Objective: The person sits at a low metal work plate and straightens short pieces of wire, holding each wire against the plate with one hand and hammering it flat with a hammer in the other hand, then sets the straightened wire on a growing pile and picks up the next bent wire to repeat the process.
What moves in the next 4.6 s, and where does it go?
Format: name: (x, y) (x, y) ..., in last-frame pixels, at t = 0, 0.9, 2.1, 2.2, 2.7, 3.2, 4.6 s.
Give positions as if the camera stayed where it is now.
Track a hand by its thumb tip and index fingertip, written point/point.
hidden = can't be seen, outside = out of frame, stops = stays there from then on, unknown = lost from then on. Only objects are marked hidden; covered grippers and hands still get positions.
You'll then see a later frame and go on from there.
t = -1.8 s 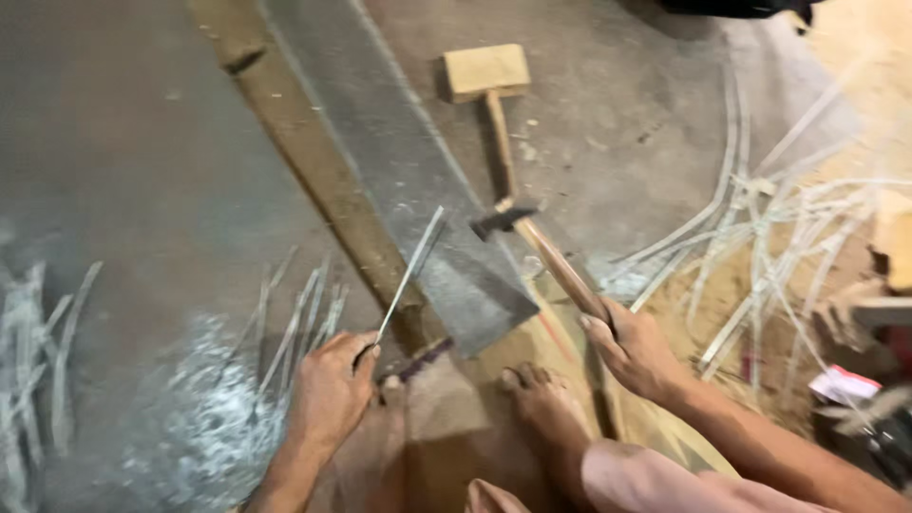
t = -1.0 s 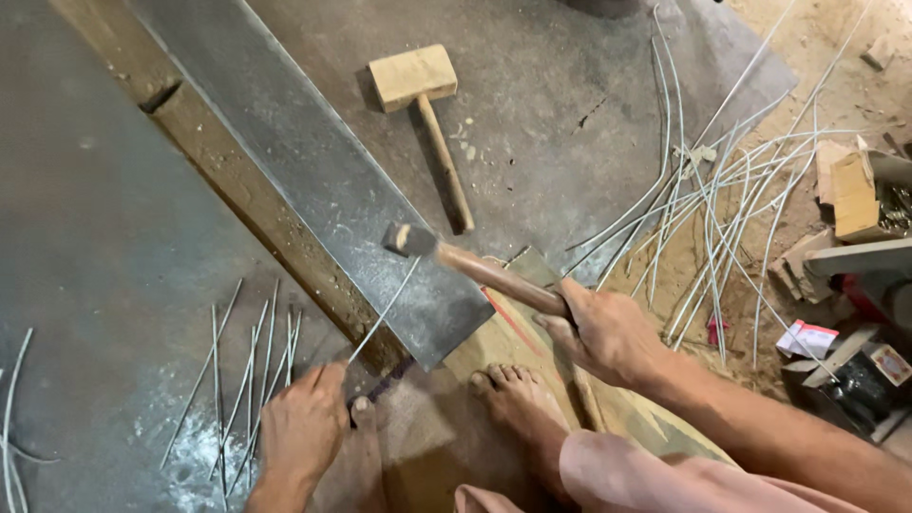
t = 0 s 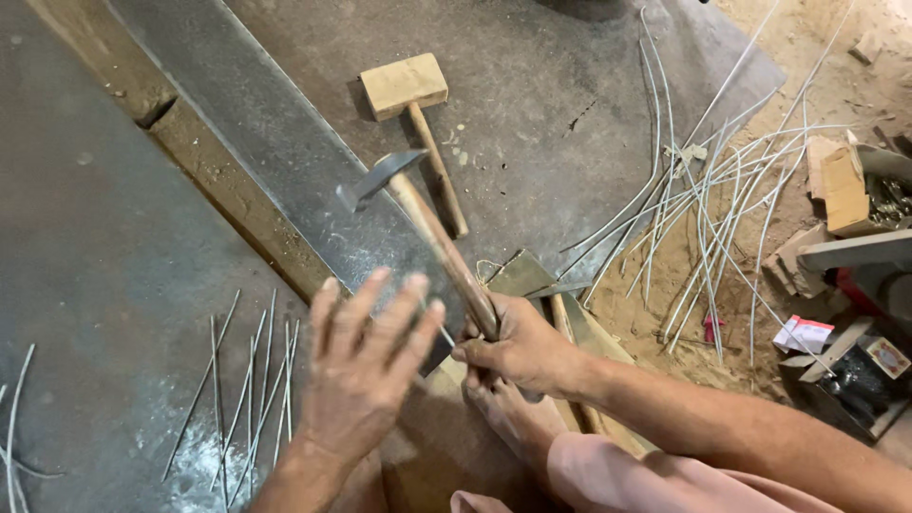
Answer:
metal-headed hammer with wooden handle: (435, 239) (484, 260) (474, 268) (455, 283) (467, 235) (446, 227) (435, 307)
short silver wire: (447, 339) (396, 310) (385, 297) (384, 287) (369, 306) (368, 308) (376, 263)
left hand: (411, 335)/(432, 308) (382, 383)/(381, 372) (371, 359)/(371, 347) (369, 355)/(369, 345) (357, 374)/(355, 363) (359, 374)/(359, 365) (356, 330)/(359, 321)
right hand: (457, 351)/(462, 335) (525, 317)/(539, 302) (516, 314)/(540, 302) (512, 318)/(536, 307) (515, 295)/(536, 290) (492, 287)/(514, 273) (488, 336)/(513, 315)

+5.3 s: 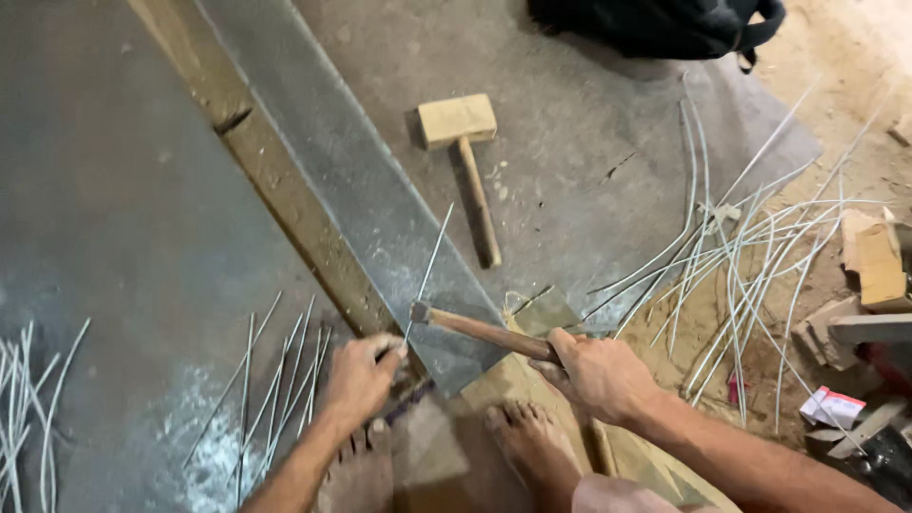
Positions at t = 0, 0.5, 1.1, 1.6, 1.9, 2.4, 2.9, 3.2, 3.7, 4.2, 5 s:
metal-headed hammer with wooden handle: (487, 333) (513, 278) (513, 314) (517, 306) (542, 270) (511, 308) (489, 312) (507, 293) (506, 306) (517, 274) (495, 333)
short silver wire: (429, 271) (322, 341) hidden hidden hidden hidden hidden hidden hidden hidden hidden
short silver wire: hidden hidden hidden (190, 321) (415, 332) (407, 341) (410, 328) (410, 328) (415, 323) (411, 330) (427, 297)
left hand: (402, 349)/(401, 342) (320, 425)/(316, 418) (42, 469)/(20, 473) (200, 423)/(193, 417) (353, 398)/(350, 403) (353, 405)/(351, 406) (365, 395)/(359, 392) (373, 388)/(366, 381) (383, 392)/(378, 385) (365, 407)/(363, 403) (396, 371)/(393, 364)
right hand: (537, 370)/(563, 355) (550, 336)/(563, 321) (546, 362)/(571, 355) (546, 355)/(556, 357) (574, 332)/(579, 329) (559, 349)/(584, 338) (547, 362)/(573, 344) (557, 353)/(580, 339) (549, 342)/(573, 325) (561, 328)/(587, 320) (544, 360)/(571, 344)

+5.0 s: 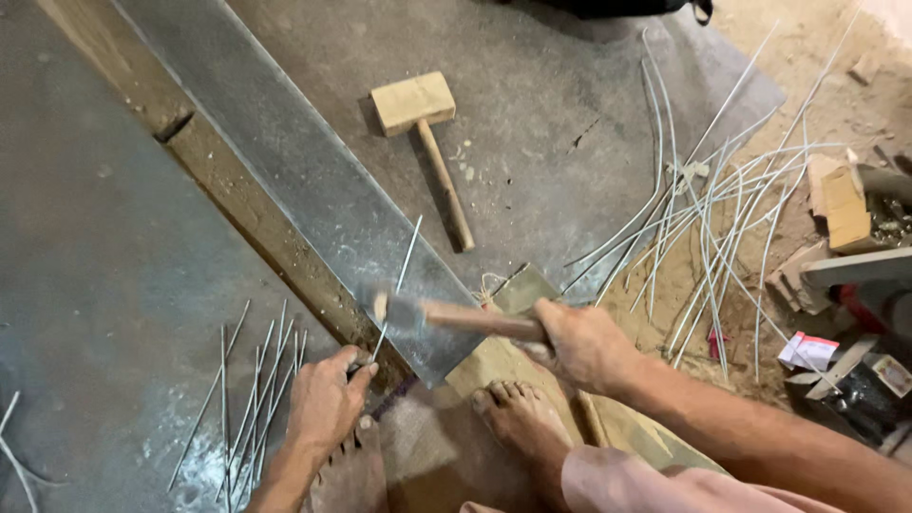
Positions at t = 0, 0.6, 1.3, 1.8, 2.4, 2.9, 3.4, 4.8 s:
metal-headed hammer with wooden handle: (467, 319) (430, 257) (483, 244) (489, 270) (484, 280) (458, 257) (446, 256) (455, 303)
short silver wire: (398, 289) (454, 342) (409, 313) (406, 321) (402, 324) (399, 324) (397, 330) (392, 310)
left hand: (373, 367)/(369, 360) (416, 343)/(435, 312) (406, 380)/(407, 371) (408, 378)/(412, 375) (406, 384)/(408, 378) (405, 385)/(411, 379) (403, 390)/(409, 384) (396, 372)/(402, 368)
right hand: (518, 341)/(544, 322) (471, 356)/(480, 345) (505, 298)/(521, 298) (538, 322)/(559, 316) (527, 314)/(535, 293) (503, 291)/(524, 290) (496, 298)/(520, 288) (511, 337)/(535, 322)

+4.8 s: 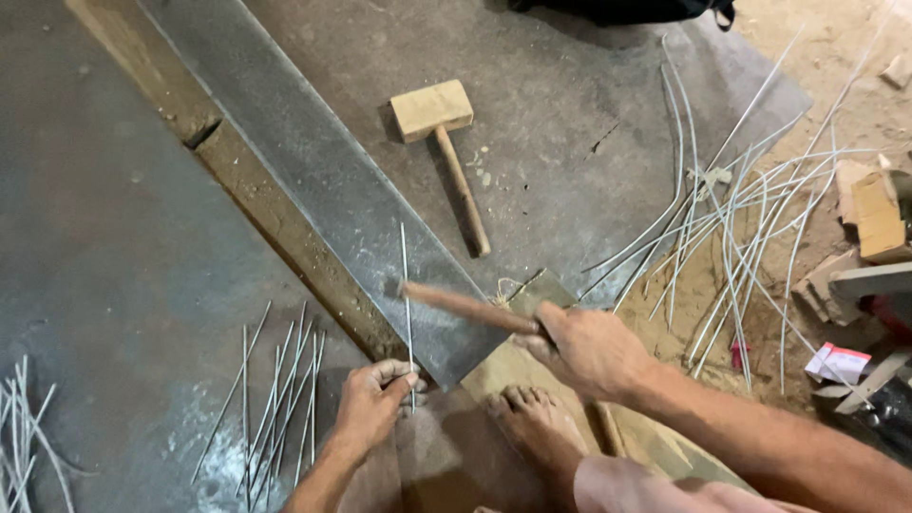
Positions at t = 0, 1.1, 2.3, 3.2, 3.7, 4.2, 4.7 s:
metal-headed hammer with wooden handle: (470, 308) (513, 292) (540, 261) (499, 297) (498, 293) (488, 318) (520, 266)
short silver wire: hidden (37, 466) (402, 321) (403, 313) (411, 303) (415, 294) (409, 321)
left hand: (412, 375)/(417, 371) (110, 488)/(91, 486) (343, 390)/(351, 372) (344, 378)/(359, 354) (355, 364)/(369, 344) (359, 363)/(376, 343) (341, 394)/(356, 365)
right hand: (527, 343)/(551, 328) (549, 333)/(567, 324) (575, 312)/(588, 312) (552, 340)/(571, 321) (554, 336)/(577, 323) (540, 345)/(560, 324) (560, 315)/(582, 310)

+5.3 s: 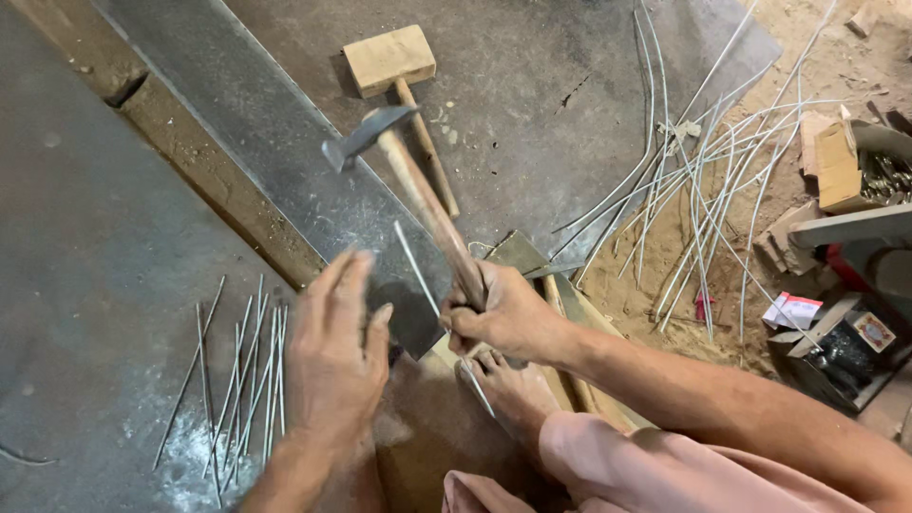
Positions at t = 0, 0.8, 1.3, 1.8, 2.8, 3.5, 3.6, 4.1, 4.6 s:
metal-headed hammer with wooden handle: (425, 204) (475, 260) (477, 246) (486, 251) (459, 241) (492, 253) (493, 255) (498, 258) (483, 265)
short silver wire: (436, 308) (388, 276) (386, 287) (385, 293) (370, 293) hidden hidden hidden hidden
left hand: (398, 311)/(386, 270) (389, 337)/(388, 332) (389, 342)/(383, 335) (391, 347)/(391, 345) (376, 362)/(375, 359) outside outside outside outside
right hand: (445, 317)/(453, 306) (522, 313)/(539, 305) (530, 309)/(542, 288) (517, 298)/(532, 273) (498, 280)/(519, 269) (518, 288)/(530, 282) (521, 290)/(531, 282) (523, 290)/(535, 283) (521, 306)/(534, 292)

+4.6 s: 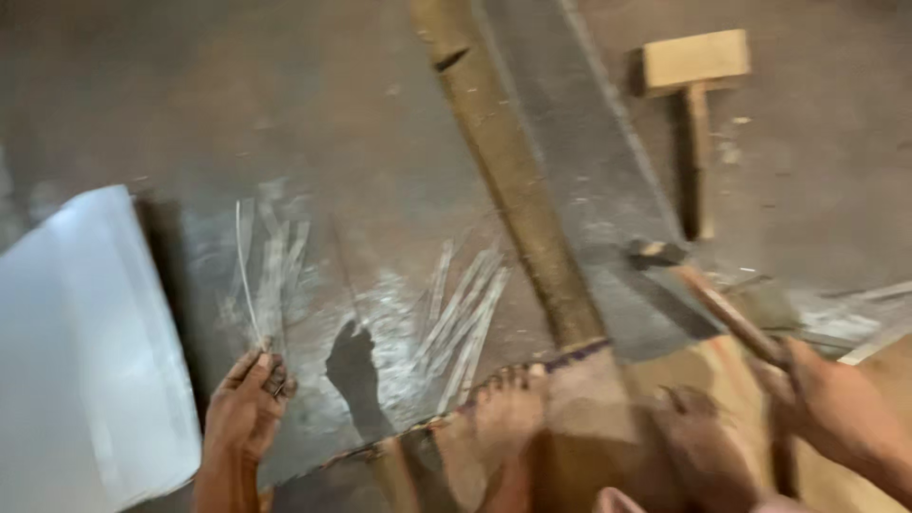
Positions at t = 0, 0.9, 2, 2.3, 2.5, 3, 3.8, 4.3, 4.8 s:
metal-headed hammer with wooden handle: (721, 308) (724, 263) (744, 254) (736, 258) (737, 266) (703, 305) (691, 247) (732, 180) (719, 275)
short silver wire: (245, 282) (591, 285) (618, 267) (606, 278) (610, 277) (637, 255) (692, 352) (636, 308) (608, 316)
left hand: (265, 352)/(270, 345) (531, 349)/(536, 338) (554, 343)/(554, 335) (551, 347)/(551, 338) (555, 338)/(557, 328) (574, 317)/(574, 310) (674, 331)/(703, 321) (611, 367)/(607, 353) (587, 362)/(582, 352)
right hand: (759, 370)/(780, 362) (785, 322)/(819, 318) (796, 333)/(829, 338) (788, 327)/(821, 330) (791, 338)/(827, 334) (763, 377)/(798, 368) (691, 370)/(709, 350) (706, 297)/(724, 298) (777, 341)/(817, 340)

